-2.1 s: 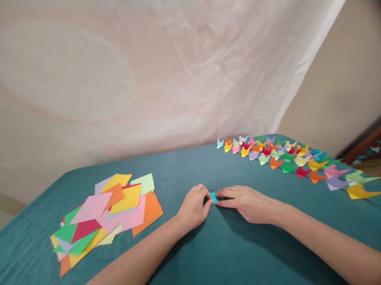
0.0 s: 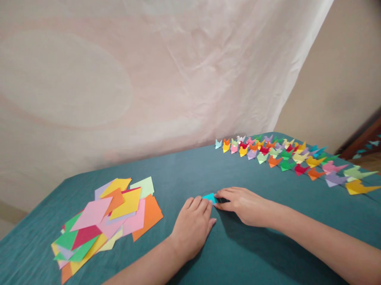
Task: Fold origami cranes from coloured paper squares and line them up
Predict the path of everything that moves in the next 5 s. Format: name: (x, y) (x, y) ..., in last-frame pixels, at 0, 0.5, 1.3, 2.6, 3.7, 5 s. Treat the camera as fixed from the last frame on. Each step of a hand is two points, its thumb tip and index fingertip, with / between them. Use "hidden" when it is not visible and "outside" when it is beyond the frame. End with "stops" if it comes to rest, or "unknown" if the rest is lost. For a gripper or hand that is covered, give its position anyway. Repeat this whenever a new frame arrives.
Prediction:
left hand: (216, 221)/(215, 205) (216, 221)/(215, 207) (214, 220)/(211, 209) (204, 202)/(207, 202) (207, 205)/(212, 203) (205, 207)/(210, 202)
right hand: (228, 209)/(215, 208) (232, 212)/(213, 207) (230, 209)/(218, 211) (219, 201)/(210, 202) (217, 206)/(215, 209) (212, 199)/(215, 201)

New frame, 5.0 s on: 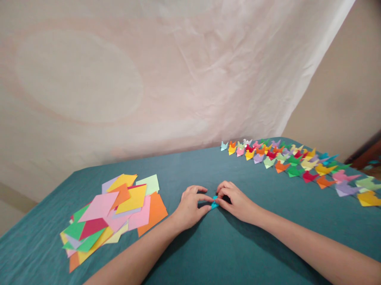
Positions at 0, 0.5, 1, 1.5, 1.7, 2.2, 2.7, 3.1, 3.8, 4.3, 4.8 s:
left hand: (210, 208)/(215, 202) (213, 206)/(215, 203) (214, 213)/(215, 202) (223, 230)/(217, 208) (224, 231)/(217, 207) (223, 228)/(218, 207) (223, 230)/(221, 208) (224, 228)/(221, 209) (223, 227)/(220, 207) (223, 225)/(219, 210) (217, 224)/(218, 210)
right hand: (217, 200)/(220, 202) (217, 200)/(220, 202) (218, 201)/(220, 202) (218, 201)/(220, 202) (217, 200)/(221, 202) (218, 200)/(221, 202) (218, 200)/(220, 200) (222, 197)/(222, 199) (227, 210)/(220, 208) (229, 209)/(221, 209) (230, 209)/(220, 208)

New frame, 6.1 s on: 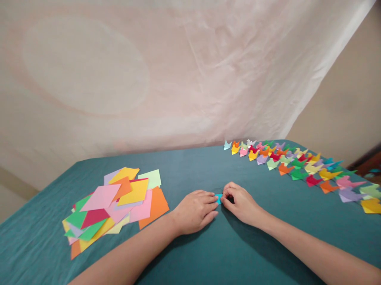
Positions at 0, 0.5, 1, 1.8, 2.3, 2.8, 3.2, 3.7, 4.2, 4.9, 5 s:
left hand: (218, 215)/(222, 207) (221, 217)/(223, 206) (221, 218)/(222, 206) (220, 215)/(221, 205) (219, 214)/(221, 207) (217, 213)/(219, 208) (218, 214)/(222, 209) (217, 199)/(220, 195) (219, 200)/(216, 197) (223, 194)/(221, 189) (222, 194)/(222, 192)
right hand: (224, 198)/(224, 202) (223, 197)/(225, 199) (223, 197)/(225, 197) (224, 197)/(225, 195) (224, 196)/(226, 195) (222, 199)/(225, 195) (224, 196)/(226, 195) (223, 197)/(224, 196) (223, 200)/(224, 198) (226, 191)/(223, 191) (225, 190)/(223, 190)

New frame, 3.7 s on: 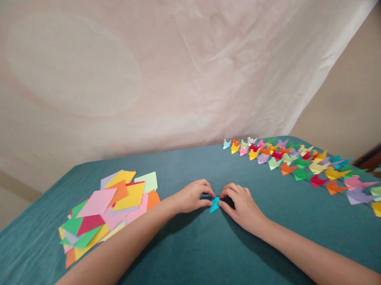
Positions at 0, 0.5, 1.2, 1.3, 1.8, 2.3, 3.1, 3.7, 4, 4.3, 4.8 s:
turquoise folded origami paper: (215, 204) (216, 206) (218, 202) (219, 203) (215, 192) (216, 194) (216, 192) (217, 192) (217, 192) (217, 192) (220, 197)
left hand: (214, 205)/(218, 200) (216, 206)/(213, 203) (220, 199)/(218, 193) (220, 200)/(220, 197) (213, 191)/(214, 186) (216, 193)/(215, 186) (216, 193)/(215, 185) (214, 196)/(218, 192) (214, 197)/(216, 195) (215, 197)/(217, 198) (218, 201)/(221, 203)
right hand: (221, 202)/(222, 200) (221, 206)/(221, 203) (223, 196)/(221, 197) (223, 196)/(221, 195) (222, 198)/(219, 193) (221, 201)/(222, 198) (222, 197)/(221, 197) (224, 197)/(218, 194) (223, 198)/(218, 193) (221, 196)/(216, 189) (224, 197)/(221, 196)

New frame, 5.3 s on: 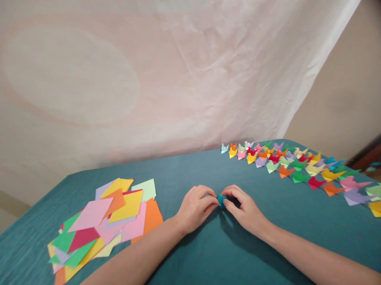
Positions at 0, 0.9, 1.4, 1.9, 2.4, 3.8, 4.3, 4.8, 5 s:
left hand: (218, 205)/(220, 205) (216, 205)/(218, 195) (215, 200)/(216, 199) (213, 199)/(217, 200) (212, 201)/(216, 200) (215, 206)/(216, 204) (214, 206)/(216, 203) (214, 206)/(217, 199) (213, 201)/(215, 198)

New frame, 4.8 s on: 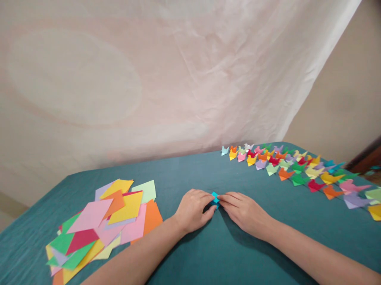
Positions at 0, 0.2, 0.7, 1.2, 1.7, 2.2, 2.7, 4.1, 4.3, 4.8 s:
left hand: (215, 208)/(218, 201) (214, 203)/(216, 200) (211, 200)/(211, 202) (212, 199)/(213, 198) (212, 200)/(212, 199) (210, 201)/(214, 197) (212, 200)/(214, 197) (212, 197)/(216, 195) stops
right hand: (227, 209)/(217, 205) (227, 209)/(216, 204) (225, 209)/(216, 206) (223, 210)/(216, 207) (222, 211)/(215, 207) (227, 201)/(222, 199) (220, 198)/(214, 198) (217, 197)/(212, 197) stops

